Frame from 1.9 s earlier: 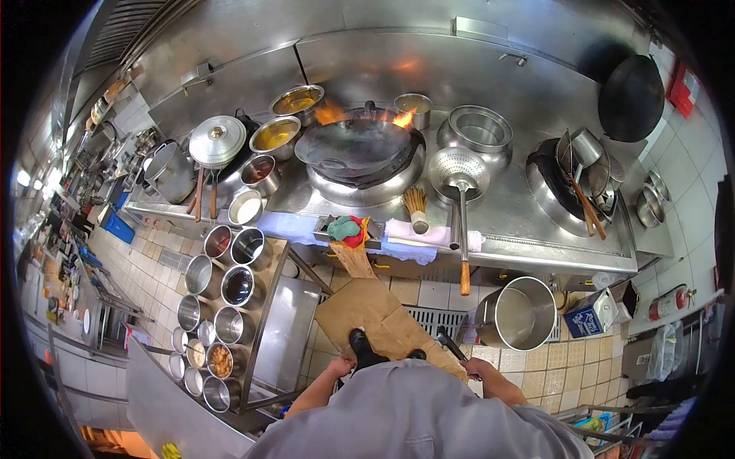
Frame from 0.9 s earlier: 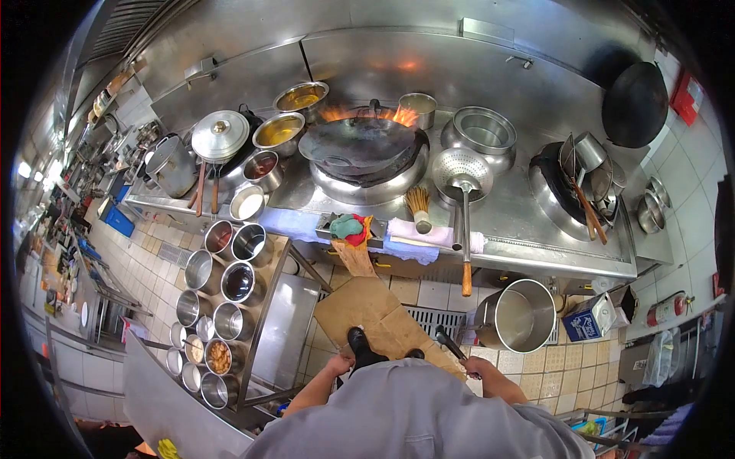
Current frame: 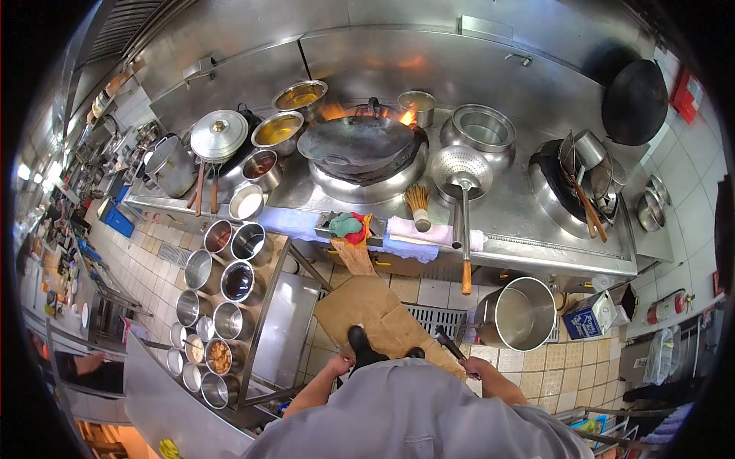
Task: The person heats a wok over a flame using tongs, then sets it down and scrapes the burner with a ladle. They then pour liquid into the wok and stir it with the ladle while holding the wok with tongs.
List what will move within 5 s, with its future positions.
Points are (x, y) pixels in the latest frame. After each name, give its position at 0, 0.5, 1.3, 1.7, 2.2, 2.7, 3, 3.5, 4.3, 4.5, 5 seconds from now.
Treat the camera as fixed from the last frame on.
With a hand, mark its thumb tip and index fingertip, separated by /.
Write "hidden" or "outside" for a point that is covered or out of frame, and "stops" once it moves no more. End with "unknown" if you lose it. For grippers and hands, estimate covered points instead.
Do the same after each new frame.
long metal tongs: (458, 352) (458, 353) (457, 354) (458, 352) (458, 354) (456, 355) (454, 350) (411, 326) (395, 312) (400, 304) (425, 314)
left hand: (353, 358)/(352, 358) (355, 358)/(352, 359) (355, 358)/(353, 359) (354, 358)/(352, 359) (354, 358)/(351, 358) (354, 358)/(352, 358) (344, 359)/(342, 359) (314, 355)/(313, 356) (294, 342)/(295, 340) (293, 332)/(295, 334) (289, 341)/(289, 342)
right hand: (457, 358)/(465, 369) (457, 359)/(466, 371) (456, 360)/(466, 371) (457, 357)/(467, 369) (458, 359)/(468, 371) (456, 358)/(467, 371) (453, 351)/(459, 365) (413, 341)/(428, 338) (400, 321)/(412, 322) (406, 313)/(416, 313) (428, 322)/(436, 325)

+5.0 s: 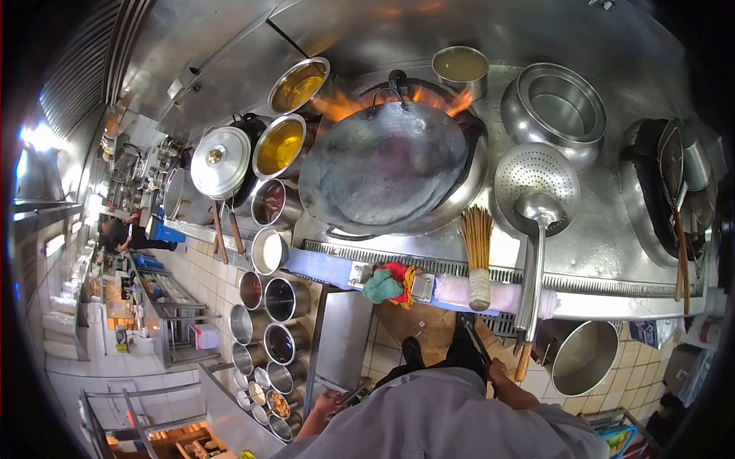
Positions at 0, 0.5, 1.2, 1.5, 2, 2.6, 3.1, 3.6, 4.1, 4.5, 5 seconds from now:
large dark wok: (382, 166) (382, 166) (382, 166) (382, 166) (382, 166) (382, 166) (382, 166) (382, 166) (382, 166) (375, 166) (386, 134)
long metal tongs: (481, 349) (487, 344) (466, 347) (424, 387) (461, 390) (458, 418) (451, 406) (417, 404) (345, 353) (341, 316) (404, 273)
left hand: (339, 391)/(340, 390) (352, 363)/(352, 363) (357, 374)/(358, 371) (352, 390)/(352, 385) (361, 388)/(360, 387) (362, 389)/(363, 388) (360, 388)/(362, 388) (359, 388)/(361, 387) (352, 392)/(354, 389) (353, 408)/(353, 406) (346, 393)/(347, 390)
right hand: (482, 361)/(491, 360) (485, 355)/(494, 356) (464, 361)/(477, 356) (429, 399)/(445, 395) (459, 407)/(470, 406) (455, 430)/(466, 431) (446, 421)/(464, 420) (427, 426)/(444, 419) (369, 380)/(372, 367) (348, 327)/(358, 318) (403, 280)/(410, 269)

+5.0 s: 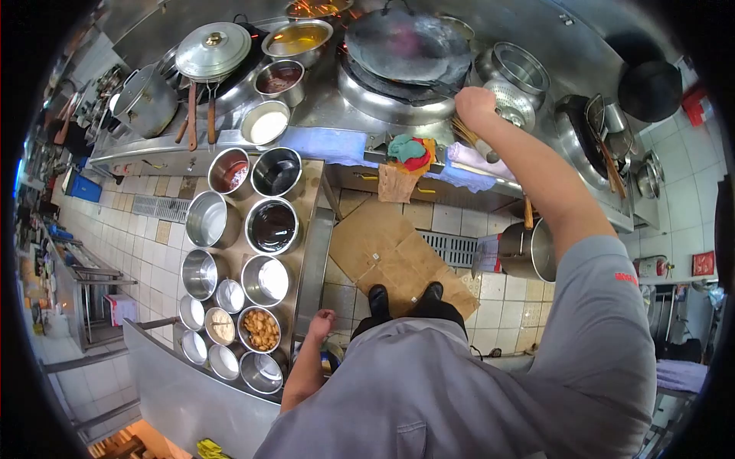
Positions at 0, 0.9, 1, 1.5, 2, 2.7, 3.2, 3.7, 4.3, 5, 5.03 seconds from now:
large dark wok: (404, 48) (410, 45) (411, 44) (412, 41) (412, 40) (418, 42) (418, 42) (412, 37) (404, 32) (410, 29) (411, 29)
long metal tongs: (465, 101) (465, 97) (457, 95) (464, 96) (467, 91) (410, 132) (355, 53) (344, 54) (342, 58) (387, 128) (388, 127)
steel ladle with wooden handle: (521, 164) (521, 164) (521, 164) (521, 164) (521, 164) (521, 164) (530, 109) (450, 74) (452, 65) (455, 78) (453, 80)
left hand: (332, 312)/(333, 309) (376, 272)/(375, 271) (377, 276)/(376, 275) (373, 276)/(370, 276) (370, 228)/(369, 227) (419, 138)/(422, 151) (353, 57)/(343, 59) (343, 52)/(341, 52) (341, 65)/(333, 73) (388, 135)/(390, 144) (388, 135)/(390, 144)
right hand: (467, 103)/(468, 101) (474, 106)/(472, 105) (468, 113)/(464, 109) (479, 107)/(479, 107) (480, 101)/(484, 96) (504, 178)/(503, 178) (537, 150)/(534, 150) (465, 95)/(466, 92) (470, 85)/(471, 90) (481, 96)/(482, 92) (479, 95)/(480, 91)

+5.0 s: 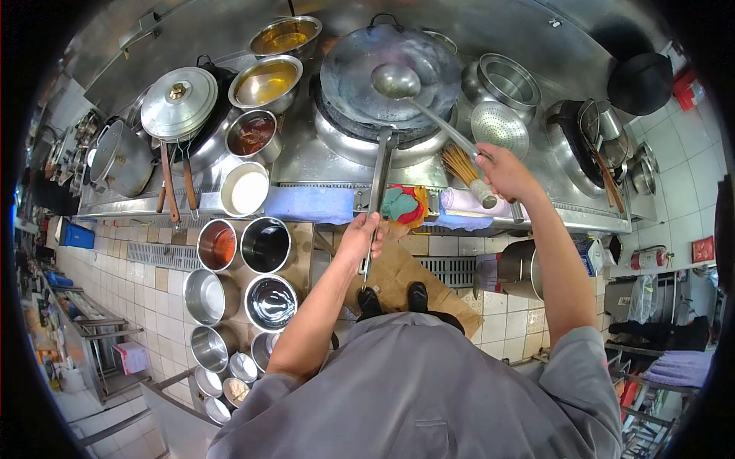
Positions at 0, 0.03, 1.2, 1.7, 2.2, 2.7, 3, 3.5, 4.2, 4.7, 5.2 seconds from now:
large dark wok: (390, 76) (391, 75) (383, 73) (384, 72) (384, 74) (382, 76) (381, 74) (379, 72) (378, 74) (374, 80) (382, 79)
long metal tongs: (376, 201) (376, 200) (377, 199) (378, 199) (378, 197) (370, 205) (373, 202) (378, 196) (365, 188) (354, 194) (352, 183)
steel ladle with wooden handle: (446, 126) (443, 128) (436, 106) (435, 133) (434, 113) (431, 92) (431, 110) (435, 97) (451, 100) (443, 111) (427, 157)
left hand: (377, 210)/(380, 218) (377, 210)/(380, 219) (378, 216)/(380, 224) (377, 219)/(380, 227) (378, 215)/(381, 222) (370, 221)/(373, 230) unknown
right hand: (478, 157)/(478, 146) (476, 155)/(475, 144) (471, 132)/(467, 128) (464, 141)/(459, 137) (472, 118)/(465, 118) (472, 109)/(465, 106) (471, 117)/(462, 116) (475, 112)/(466, 104) (495, 124)/(491, 112) (493, 135)/(486, 123) (443, 214)/(450, 192)

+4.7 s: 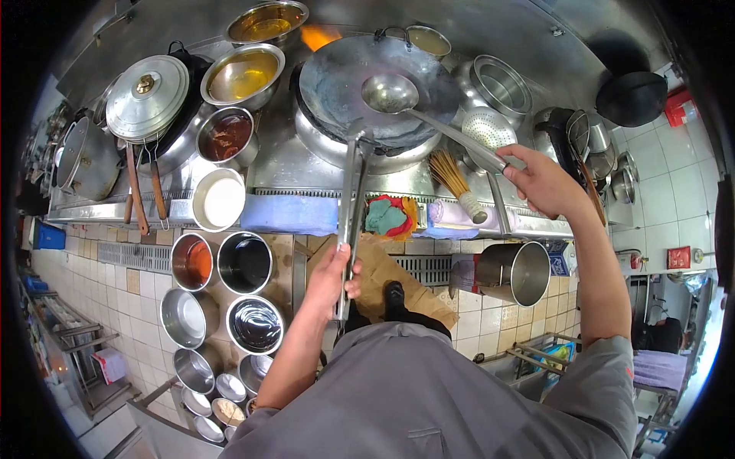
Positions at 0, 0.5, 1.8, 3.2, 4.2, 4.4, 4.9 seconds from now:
large dark wok: (379, 90) (386, 87) (379, 90) (376, 91) (383, 91) (389, 91) (421, 85)
long metal tongs: (349, 220) (344, 204) (333, 205) (335, 200) (340, 196) (342, 200) (365, 192)
steel ladle with wooden handle: (455, 133) (422, 171) (450, 131) (453, 136) (472, 135) (485, 111) (511, 111)
left hand: (346, 243)/(350, 251) (340, 220)/(348, 224) (327, 218)/(339, 224) (329, 212)/(341, 218) (334, 202)/(349, 208) (336, 211)/(348, 215) (359, 203)/(370, 208)
right hand: (509, 170)/(500, 153) (436, 234)/(444, 211) (492, 177)/(487, 153) (495, 166)/(486, 147) (514, 152)/(507, 134) (525, 172)/(521, 149) (552, 138)/(539, 117)

